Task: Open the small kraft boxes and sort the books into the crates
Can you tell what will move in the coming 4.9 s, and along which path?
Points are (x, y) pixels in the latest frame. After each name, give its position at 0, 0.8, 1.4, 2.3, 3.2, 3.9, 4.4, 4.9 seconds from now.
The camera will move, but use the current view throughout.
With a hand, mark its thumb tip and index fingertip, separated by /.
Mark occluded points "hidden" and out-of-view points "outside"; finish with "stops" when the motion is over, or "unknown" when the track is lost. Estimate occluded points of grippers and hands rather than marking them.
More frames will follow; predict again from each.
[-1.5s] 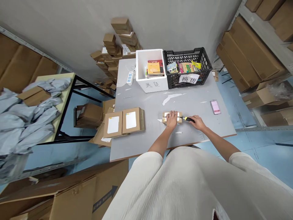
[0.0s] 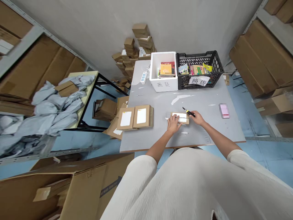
small kraft box: (180, 119) (183, 121) (184, 115) stops
black and yellow utility knife: (190, 113) (192, 114) (195, 114) (191, 110) (183, 112) (183, 112) (196, 111) (202, 112)
left hand: (181, 123)/(180, 116) (178, 120)/(174, 114) (177, 122)/(174, 115) (176, 118)/(176, 112) stops
right hand: (190, 115)/(189, 113) (192, 116)/(191, 114) (194, 116)/(195, 115) (194, 112)/(192, 112) (184, 113)/(183, 113) (185, 113)/(185, 114) (195, 113)/(195, 113) (203, 112)/(202, 113)

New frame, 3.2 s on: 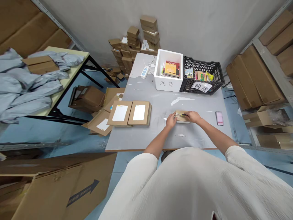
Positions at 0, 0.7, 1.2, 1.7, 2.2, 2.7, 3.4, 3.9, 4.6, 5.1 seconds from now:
black and yellow utility knife: (184, 115) (183, 115) (196, 116) (201, 117) (200, 118) (197, 117) (197, 118) (199, 119) stops
left hand: (176, 118)/(176, 112) (177, 118)/(178, 112) (176, 119)/(178, 113) (175, 118)/(178, 114) (184, 121)/(186, 117) (183, 122)/(186, 118) (184, 122)/(187, 118) (190, 123)/(191, 118) stops
right hand: (185, 116)/(184, 115) (186, 116)/(185, 117) (195, 117)/(195, 118) (202, 117)/(201, 118) (202, 118)/(200, 118) (200, 118)/(197, 118) (200, 120)/(198, 121) (202, 120)/(199, 119) (200, 119)/(198, 119) (200, 121)/(200, 123)

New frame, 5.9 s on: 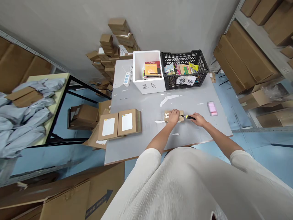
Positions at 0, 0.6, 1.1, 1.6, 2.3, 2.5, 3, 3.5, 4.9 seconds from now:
small kraft box: (174, 116) (174, 117) (174, 117) (174, 118) (173, 118) (173, 118) (172, 117) (169, 119) (168, 120)
black and yellow utility knife: (190, 117) (191, 116) (192, 115) (185, 111) (182, 118) (182, 117) (185, 115) (184, 117) (184, 118)
left hand: (176, 115)/(179, 112) (176, 117)/(179, 111) (175, 117)/(179, 112) (176, 120)/(176, 114) (170, 119)/(171, 119) (177, 120)/(171, 115) (172, 126)/(176, 114) (172, 124)/(175, 118) (172, 125)/(175, 120)
right hand: (191, 119)/(188, 116) (193, 118)/(190, 114) (193, 117)/(191, 113) (186, 114)/(185, 111) (178, 118)/(179, 117) (179, 117)/(181, 116) (182, 114)/(183, 114) (183, 118)/(185, 120) (185, 120)/(186, 121)

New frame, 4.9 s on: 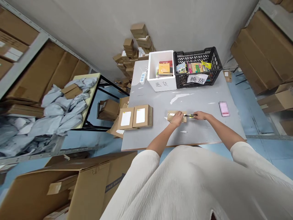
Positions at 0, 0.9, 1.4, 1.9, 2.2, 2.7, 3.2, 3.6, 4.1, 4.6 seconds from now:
black and yellow utility knife: (192, 116) (195, 119) (195, 116) (194, 120) (194, 119) (200, 114) stops
left hand: (180, 121)/(183, 117) (181, 121)/(184, 117) (181, 116)/(183, 112) (182, 118)/(186, 114) (182, 116)/(184, 114) (181, 118)/(185, 112) (177, 121)/(175, 114) (171, 123)/(170, 116) (172, 120)/(171, 116) (174, 121)/(173, 117)
right hand: (193, 118)/(194, 119) (192, 119)/(195, 121) (196, 117)/(195, 118) (196, 122)/(193, 118) (195, 121)/(193, 117) (201, 117)/(200, 113) (200, 120)/(201, 117) (201, 119)/(203, 116) (195, 116)/(194, 113) (191, 113)/(191, 109)

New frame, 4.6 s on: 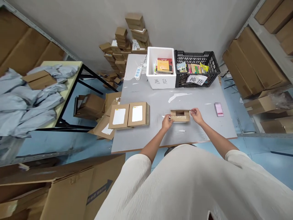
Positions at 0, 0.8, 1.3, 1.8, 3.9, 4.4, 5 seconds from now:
small kraft box: (180, 116) (180, 117) (179, 116) (180, 116) (174, 119) (173, 116) (170, 113)
small book in translucent wrap: hidden (180, 117) (180, 117) (180, 117) hidden (174, 115) (188, 108)
left hand: (173, 120)/(172, 116) (172, 125)/(174, 120) (172, 125)/(172, 114) (175, 124)/(174, 111) (168, 127)/(168, 113) (167, 125)/(166, 111) (164, 121)/(162, 109)
right hand: (190, 112)/(190, 109) (184, 114)/(185, 110) (185, 116)/(185, 110) (192, 115)/(193, 108) (170, 121)/(167, 122) (180, 114)/(176, 116) (194, 106)/(196, 104)

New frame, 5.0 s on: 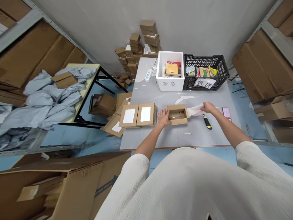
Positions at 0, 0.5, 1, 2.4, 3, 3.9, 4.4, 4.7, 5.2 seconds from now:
small kraft box: (177, 115) (177, 115) (176, 114) (171, 103) stops
small book in translucent wrap: (195, 111) (199, 121) (193, 122) (192, 121) (193, 120) (182, 121) (184, 119) (188, 121) (185, 125)
left hand: (171, 122)/(170, 111) (171, 121)/(169, 112) (171, 120)/(162, 109) (176, 113)/(178, 109) (185, 123)/(185, 119) (175, 132)/(176, 127) stops
right hand: (201, 109)/(203, 107) (203, 117)/(203, 114) (190, 119)/(187, 112) (193, 111)/(191, 113) (196, 123)/(195, 121) (177, 126)/(181, 122) (185, 124)/(185, 123) (191, 119)/(190, 121) (191, 124)/(190, 123)

